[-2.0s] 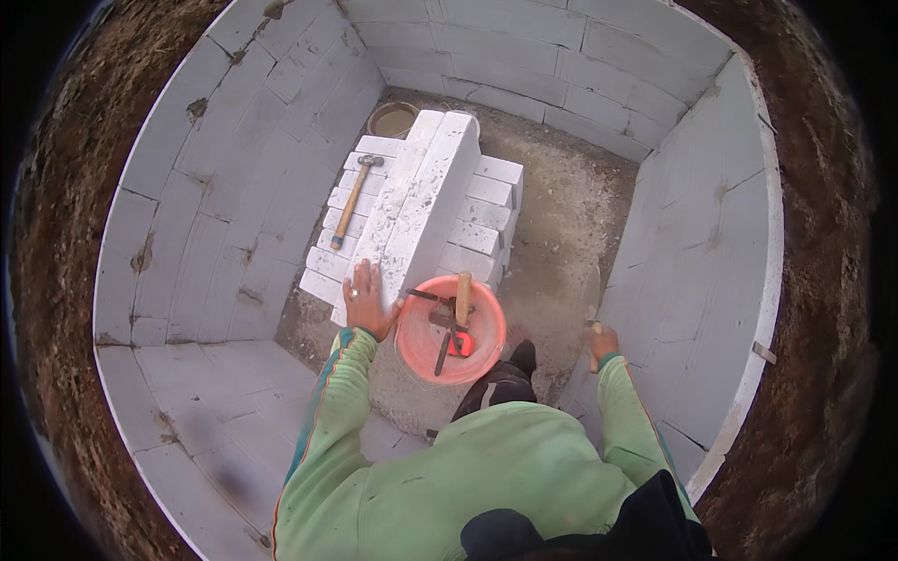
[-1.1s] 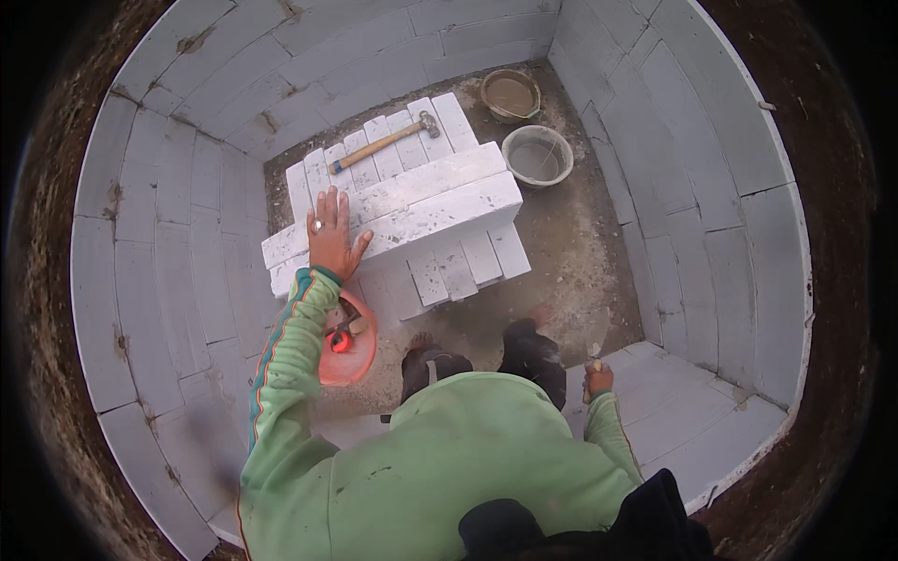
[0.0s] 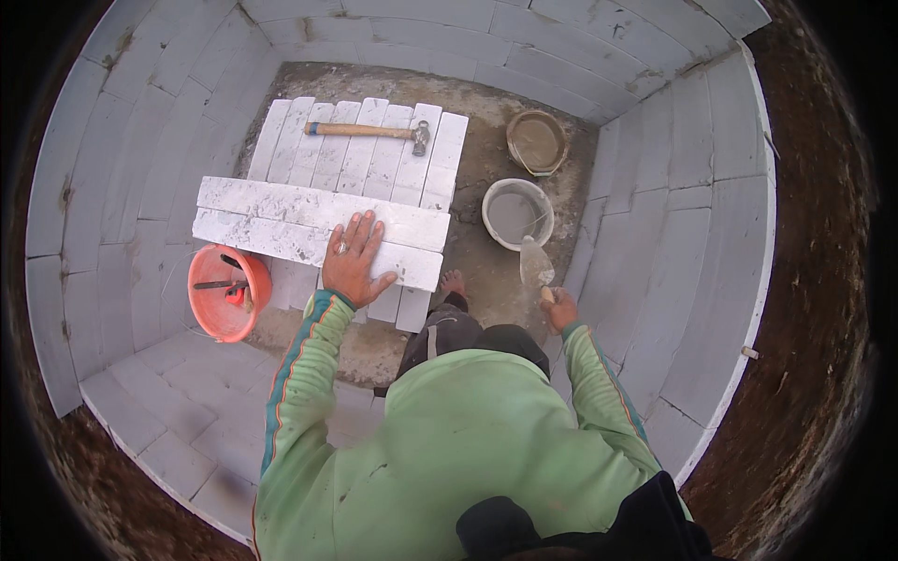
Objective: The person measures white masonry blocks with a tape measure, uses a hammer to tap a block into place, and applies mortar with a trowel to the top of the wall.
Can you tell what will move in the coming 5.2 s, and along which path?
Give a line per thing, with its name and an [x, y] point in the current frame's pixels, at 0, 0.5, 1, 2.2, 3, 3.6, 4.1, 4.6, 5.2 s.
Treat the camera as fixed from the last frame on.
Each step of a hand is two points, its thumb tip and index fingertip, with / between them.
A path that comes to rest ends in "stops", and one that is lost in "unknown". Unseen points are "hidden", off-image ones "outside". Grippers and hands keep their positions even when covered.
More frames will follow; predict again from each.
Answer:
trowel with wooden handle: [537, 272] [470, 150] [392, 161] [399, 164] stops
long white masonry block: [316, 245] [316, 245] [316, 245] [316, 245] [316, 245] [319, 233] [315, 232] [312, 246] [309, 219]
long white masonry block: [320, 208] [320, 208] [320, 208] [306, 213] [324, 188] [304, 197] [311, 170] [323, 176] [323, 176]
left hand: [397, 275]/[379, 225] [408, 221]/[364, 195] [412, 222]/[368, 196] [252, 273]/[251, 272] [276, 251]/[274, 255] [404, 243]/[359, 262] [401, 248]/[355, 257] [397, 257]/[342, 264] [248, 287]/[237, 283]
right hand: [540, 302]/[548, 294] [472, 187]/[479, 181] [419, 191]/[418, 174] [422, 234]/[417, 192] [443, 237]/[438, 182] [290, 194]/[271, 150] [298, 174]/[268, 136] [263, 242]/[233, 200] [348, 166]/[342, 159]

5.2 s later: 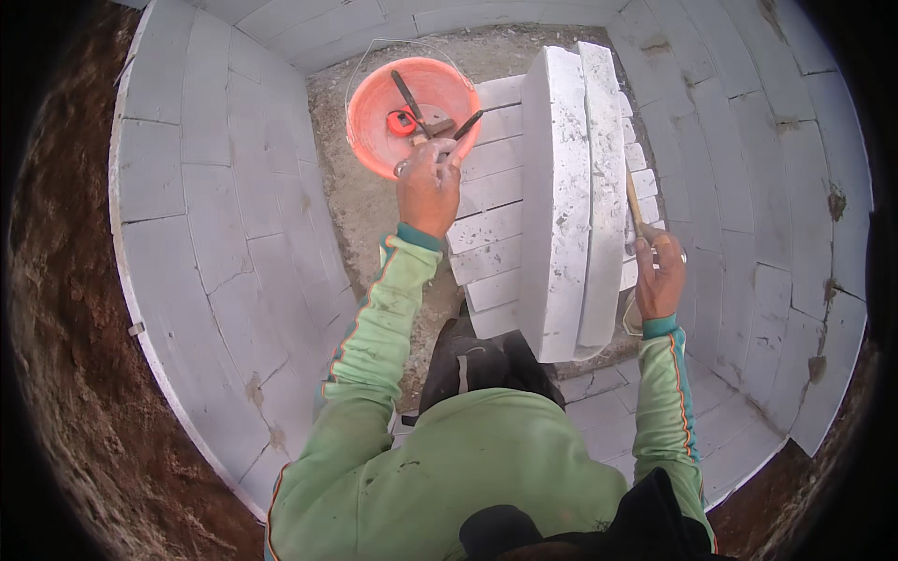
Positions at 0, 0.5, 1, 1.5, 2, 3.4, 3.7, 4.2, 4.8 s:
orange-red tape measure: [403, 122] [401, 125] [399, 128] [652, 345] [623, 439] [659, 523] [704, 500] [720, 488] [715, 489]
left hand: [454, 161]/[449, 143] [413, 115]/[405, 115] [404, 100]/[406, 108] [623, 394]/[617, 387] [634, 425]/[634, 418] [648, 449]/[652, 438] [601, 391]/[606, 370] [538, 346]/[536, 330] [506, 325]/[500, 311]
right hand: [644, 242]/[645, 230] [593, 438]/[592, 437] [600, 412]/[597, 416] [664, 341]/[652, 301] [623, 450]/[644, 441] [670, 527]/[666, 522] [709, 503]/[709, 500] [728, 488]/[724, 486] [725, 491]/[719, 489]

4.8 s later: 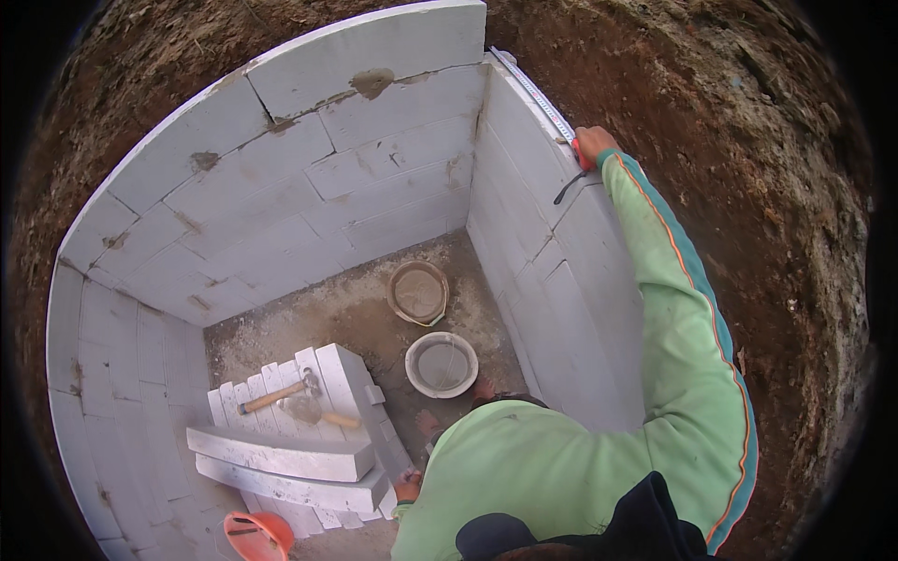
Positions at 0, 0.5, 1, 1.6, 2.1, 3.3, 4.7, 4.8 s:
orange-red tape measure: [582, 153] [585, 153] [590, 153] [590, 154] [589, 154] [582, 153] [482, 343] [446, 425]
left hand: [417, 472]/[411, 471] [429, 487]/[428, 489] [434, 489]/[435, 491] [433, 485]/[430, 486] [430, 481]/[430, 481] [438, 485]/[437, 483] [447, 520]/[441, 511] [435, 517]/[424, 503]
right hand: [579, 137]/[582, 144] [583, 138]/[585, 144] [586, 138]/[587, 139] [587, 139]/[589, 140] [587, 139]/[589, 141] [579, 139]/[582, 142] [473, 321]/[459, 332] [434, 408]/[425, 418]

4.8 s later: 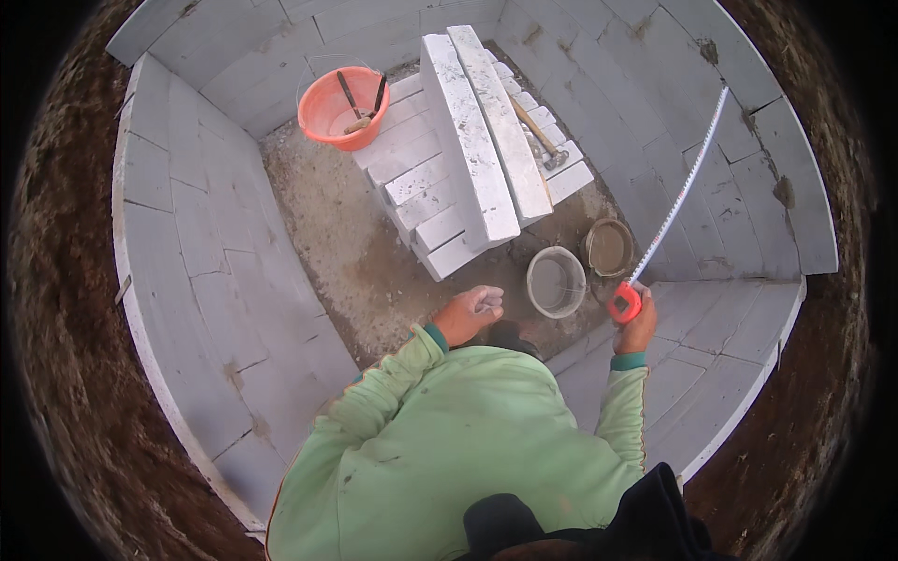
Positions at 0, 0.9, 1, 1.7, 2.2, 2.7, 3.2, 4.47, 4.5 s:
long white masonry block: [470, 135] [470, 135] [470, 135] [468, 136] [469, 146] [476, 158] [472, 160] [471, 170] [471, 170]
orange-red tape measure: [624, 303] [430, 233] [425, 225] [357, 103] [390, 39] [410, 57] [401, 47] [420, 37] [420, 37]
left hand: [499, 313]/[498, 297] [438, 211]/[447, 218] [437, 203]/[446, 211] [382, 96]/[382, 111] [417, 28]/[417, 36] [433, 50]/[433, 57] [427, 49]/[422, 56] [428, 44]/[429, 49] [428, 44]/[430, 48]
right hand: [647, 289]/[626, 282] [446, 237]/[454, 234] [442, 232]/[450, 225] [484, 242]/[527, 238] [481, 253]/[523, 239] [490, 257]/[529, 248] [474, 262]/[521, 254] [480, 219]/[499, 210] [481, 218]/[500, 210]

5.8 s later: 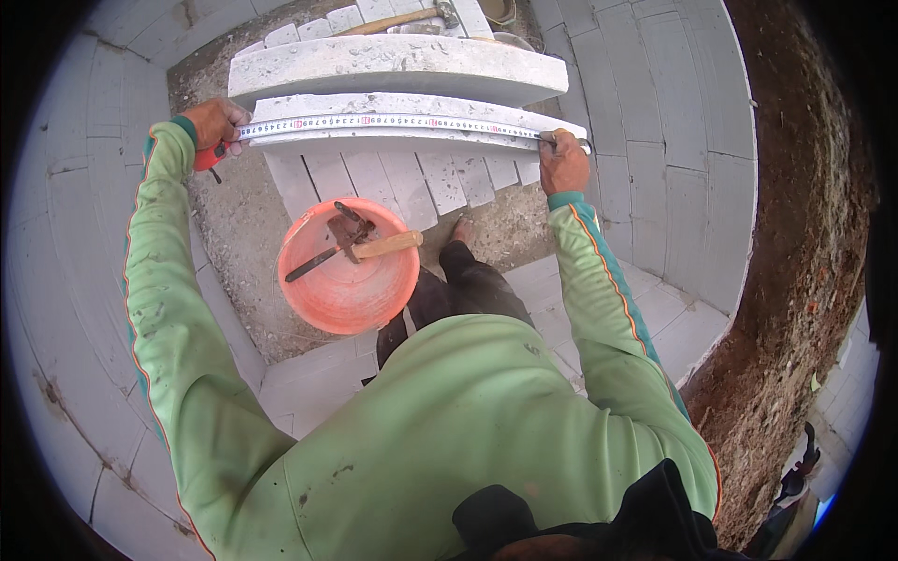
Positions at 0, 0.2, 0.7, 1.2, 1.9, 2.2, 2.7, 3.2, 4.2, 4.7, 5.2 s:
orange-red tape measure: [209, 157] [213, 152] [211, 154] [214, 144] [231, 232] [387, 309] [451, 303] [432, 322] [319, 349] [308, 360] [336, 363]
small hatchet with wooden handle: [376, 245] [376, 245] [376, 245] [376, 245] [376, 245] [376, 245] [376, 245] [376, 245] [376, 245] [357, 263] [450, 253]
orange plastic bucket: [348, 265] [348, 265] [348, 265] [348, 265] [348, 265] [348, 265] [348, 265] [348, 265] [348, 265] [347, 272] [342, 282]
left hand: [233, 136]/[243, 139] [239, 129]/[246, 135] [236, 130]/[243, 136] [239, 123]/[247, 127] [256, 205]/[261, 207] [399, 304]/[398, 304] [472, 313]/[461, 266] [448, 312]/[422, 271] [314, 327]/[293, 300] [319, 345]/[320, 314] [352, 346]/[356, 299]
right hand: [544, 141]/[549, 137] [552, 121]/[556, 117] [548, 155]/[551, 145] [551, 154]/[554, 149] [581, 199]/[585, 194] [616, 227]/[618, 223] [527, 273]/[527, 262] [518, 268]/[519, 262] [417, 254]/[414, 243] [375, 267]/[377, 257] [445, 279]/[456, 271]

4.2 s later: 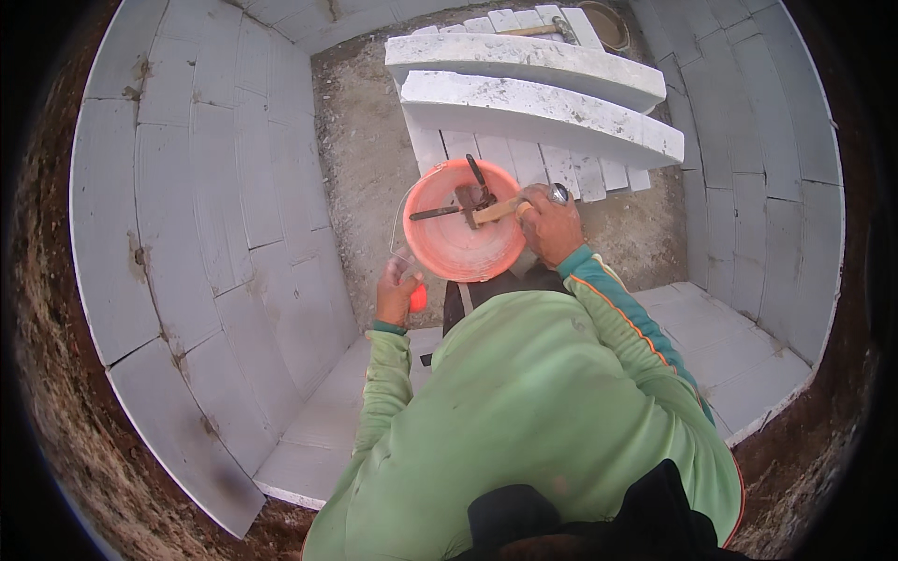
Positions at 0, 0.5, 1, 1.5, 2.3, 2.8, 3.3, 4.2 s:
orange-red tape measure: [417, 297] [407, 284] [435, 260] [394, 247] [387, 243] [396, 259] [351, 248] [343, 249]
small hatchet with wooden handle: [494, 212] [470, 229] [553, 220] [609, 212] [560, 191] [512, 165] stops
black metal pincers: [457, 203] [457, 203] [457, 203] [457, 203] [457, 203] [441, 176] [475, 187] [346, 213]
orange plastic bucket: [466, 220] [461, 215] [457, 190] [470, 181] [449, 192] [445, 190] [437, 189] [437, 189]
left hand: [418, 273]/[405, 249] [421, 271]/[428, 248] [454, 244]/[465, 215] [405, 218]/[409, 204] [398, 213]/[393, 204] [401, 231]/[385, 215] [353, 221]/[359, 209] [336, 213]/[349, 189]
right hand: [524, 219]/[523, 208] [486, 235]/[489, 228] [547, 247]/[557, 244] [598, 232]/[604, 233] [554, 223]/[568, 207] [451, 195]/[452, 157] [479, 185]/[480, 156] [474, 200]/[476, 198]

